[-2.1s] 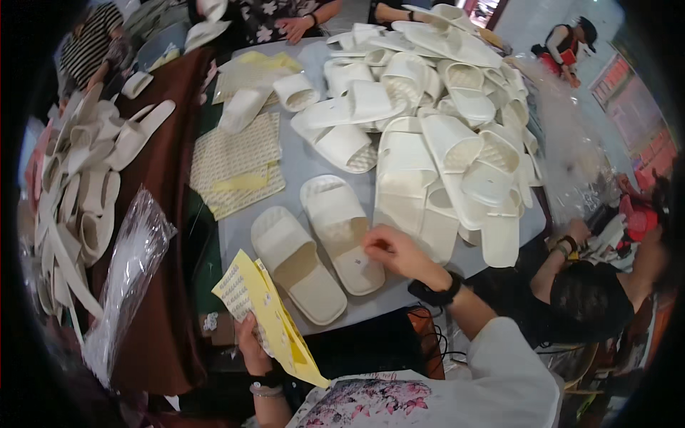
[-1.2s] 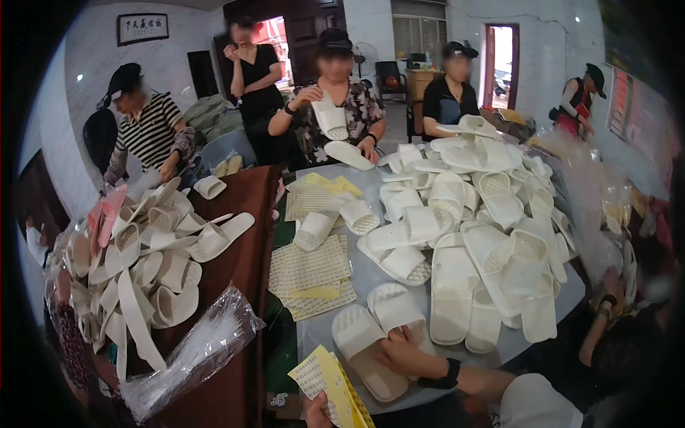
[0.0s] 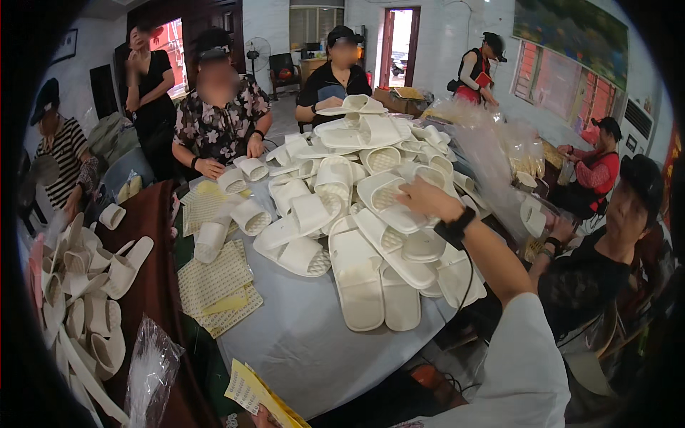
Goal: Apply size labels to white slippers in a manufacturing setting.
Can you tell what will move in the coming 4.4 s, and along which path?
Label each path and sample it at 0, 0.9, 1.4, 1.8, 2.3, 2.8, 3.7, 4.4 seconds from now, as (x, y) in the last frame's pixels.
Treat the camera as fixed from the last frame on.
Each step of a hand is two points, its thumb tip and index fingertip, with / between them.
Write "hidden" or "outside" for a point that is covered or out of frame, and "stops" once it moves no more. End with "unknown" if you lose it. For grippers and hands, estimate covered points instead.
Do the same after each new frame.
yellow size-label sheets: (260, 396) (271, 393) (284, 386) (265, 397) (271, 384) (263, 389) (255, 406) (243, 420)
white slipper: (392, 202) hidden hidden hidden hidden hidden (381, 170) (381, 170)
white slipper: (430, 186) hidden hidden hidden hidden hidden (408, 187) (408, 187)
white slipper: (94, 383) (94, 383) (94, 383) (96, 382) (63, 308) (42, 243) (248, 286) (325, 329)
white slipper: hidden (110, 369) (110, 369) (110, 369) (107, 391) (77, 309) (278, 348) (278, 371)
left hand: (256, 406)/(268, 402) (255, 405)/(252, 392) (260, 398)/(263, 386) (254, 400)/(256, 389) (257, 395)/(254, 385) (249, 398)/(247, 389) (240, 412)/(234, 398) (239, 419)/(241, 414)
right hand: (398, 201)/(398, 191) (273, 382)/(250, 373) (115, 378)/(123, 374) (110, 400)/(117, 398) (59, 292)/(65, 306) (45, 225)/(47, 244) (285, 277)/(268, 309) (367, 376)/(365, 367)

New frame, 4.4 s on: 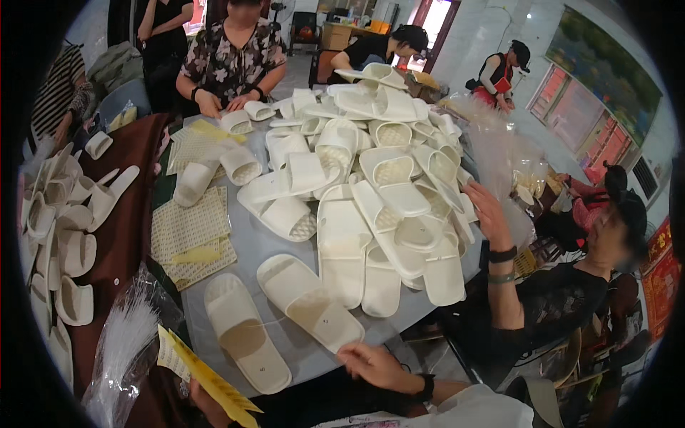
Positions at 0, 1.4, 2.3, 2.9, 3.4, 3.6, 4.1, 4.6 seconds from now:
yellow size-label sheets: (203, 377) (202, 379) (206, 388) (223, 392) (256, 359) (260, 363) stops
white slipper: (310, 302) (291, 298) stops
white slipper: (246, 332) (246, 332) (250, 326) (244, 330) (232, 325) stops
left hand: (200, 375)/(203, 370) (200, 378)/(198, 369) (189, 384)/(196, 362) (210, 381)/(209, 368) (235, 367)/(235, 363) (242, 371)/(241, 366) stops
right hand: (342, 360)/(341, 349) (314, 321)/(316, 315) (269, 365)/(267, 357) (277, 368)/(273, 363) (315, 337)/(315, 333) (299, 362)/(299, 356) (280, 363)/(277, 356) (298, 365)/(297, 361)

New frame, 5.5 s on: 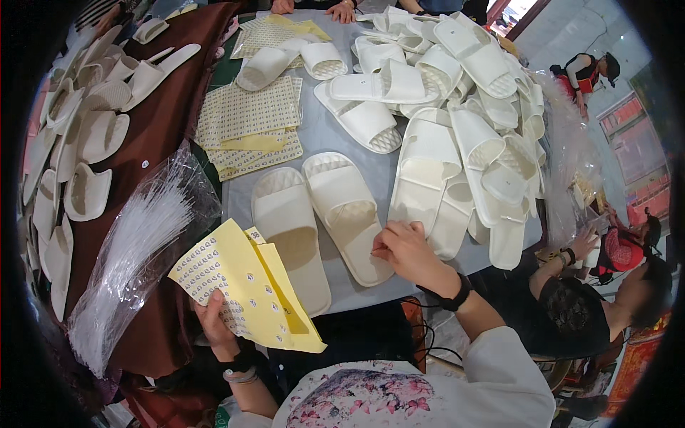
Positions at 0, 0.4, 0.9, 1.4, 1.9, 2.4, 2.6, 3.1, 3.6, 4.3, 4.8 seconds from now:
yellow size-label sheets: (244, 287) (235, 298) (235, 294) (239, 292) (239, 288) (238, 286) (240, 282) (239, 281) (229, 273) (245, 274) (278, 281)
white slipper: (348, 217) (348, 217) (348, 217) (348, 217) (348, 217) (348, 217) (348, 217) (350, 206) (512, 114) (508, 125) hidden
white slipper: (290, 238) (290, 238) (290, 238) (290, 238) (290, 238) (290, 238) (290, 238) (294, 239) (479, 88) (492, 96) hidden
left hand: (218, 294)/(211, 274) (210, 297)/(208, 278) (210, 294)/(206, 273) (212, 293)/(209, 273) (212, 291)/(211, 272) (215, 293)/(215, 274) (216, 289)/(230, 289) (220, 292)/(231, 286) (212, 288)/(221, 280) (220, 286)/(228, 282) (251, 289)/(248, 281)
right hand: (380, 253)/(381, 247) (371, 254)/(372, 249) (372, 251)/(372, 247) (379, 253)/(374, 246) (390, 278)/(378, 259) (375, 290)/(373, 272) (351, 282)/(344, 263) (307, 239)/(317, 224) (451, 120)/(465, 112) (487, 105)/(498, 93) (469, 94)/(472, 73)

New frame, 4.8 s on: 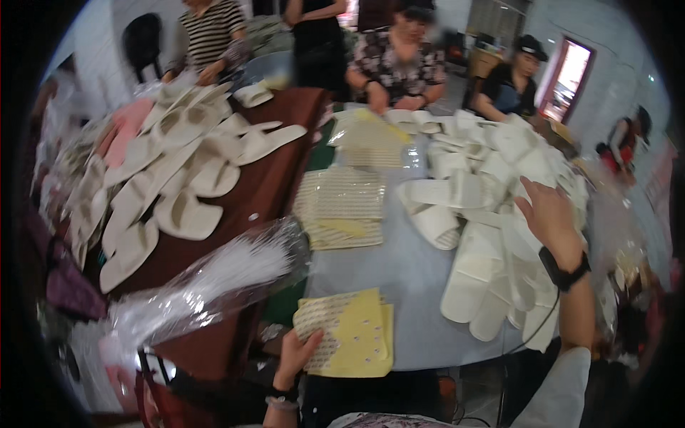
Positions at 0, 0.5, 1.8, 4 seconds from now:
yellow size-label sheets: (346, 334) (357, 330) (363, 333) (303, 327)
clear bag of plastic ties: (212, 284) (212, 284) (183, 263) (195, 274)
left hand: (321, 334)/(319, 328) (334, 328)/(334, 318) (342, 333)/(346, 324) (284, 322)/(290, 308)
right hand: (520, 202)/(524, 183) (298, 297)/(258, 240) (174, 264)/(191, 233) (369, 244)/(387, 244)

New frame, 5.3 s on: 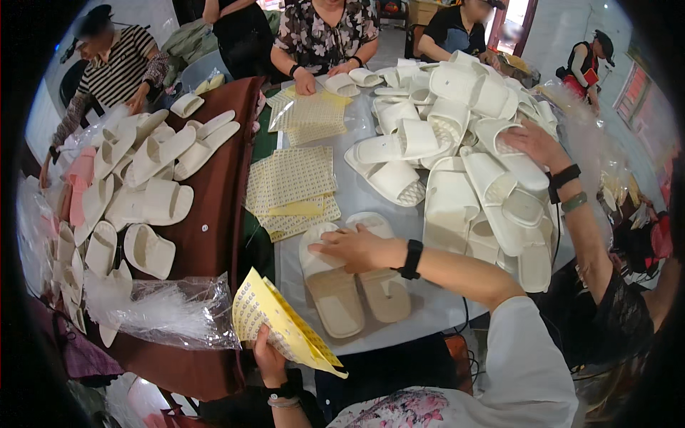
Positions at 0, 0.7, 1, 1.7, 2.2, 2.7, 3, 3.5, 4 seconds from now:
yellow size-label sheets: (283, 321) (353, 315) (350, 316) (345, 329) (275, 408) (302, 380) (334, 352) (355, 305) (351, 308)
white slipper: (331, 280) (334, 265) stops
left hand: (264, 327)/(263, 311) (327, 318)/(325, 312) (322, 322)/(320, 317) (317, 334)/(314, 326) (237, 404)/(234, 400) (271, 386)/(260, 370) (296, 361)/(293, 348) (332, 317)/(330, 308) (327, 323)/(326, 313)
right hand: (349, 269)/(314, 248) (411, 301)/(411, 294) (408, 300)/(410, 296) (423, 301)/(423, 296) (275, 342)/(275, 333) (276, 328)/(268, 317) (297, 297)/(299, 298) (419, 284)/(408, 287) (398, 286)/(398, 276)

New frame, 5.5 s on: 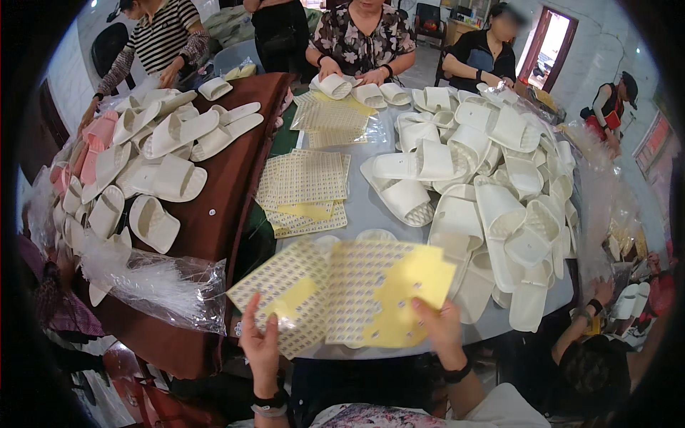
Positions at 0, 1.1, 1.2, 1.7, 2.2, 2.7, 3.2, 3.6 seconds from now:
yellow size-label sheets: (353, 295) (349, 316) (344, 312) (345, 306) (343, 312) (344, 312) (342, 312) (330, 317)
left hand: (274, 318)/(257, 296) (323, 333)/(327, 324) (319, 330)/(323, 323) (328, 327)/(329, 320) (333, 331)/(334, 324) (334, 331)/(336, 324) (332, 331)/(331, 322) (313, 335)/(306, 319)
right hand: (416, 300)/(413, 294) (390, 318)/(385, 311) (397, 309)/(390, 303) (345, 328)/(345, 317) (351, 327)/(351, 319) (350, 326)/(353, 319) (349, 326)/(351, 321) (397, 310)/(402, 306)

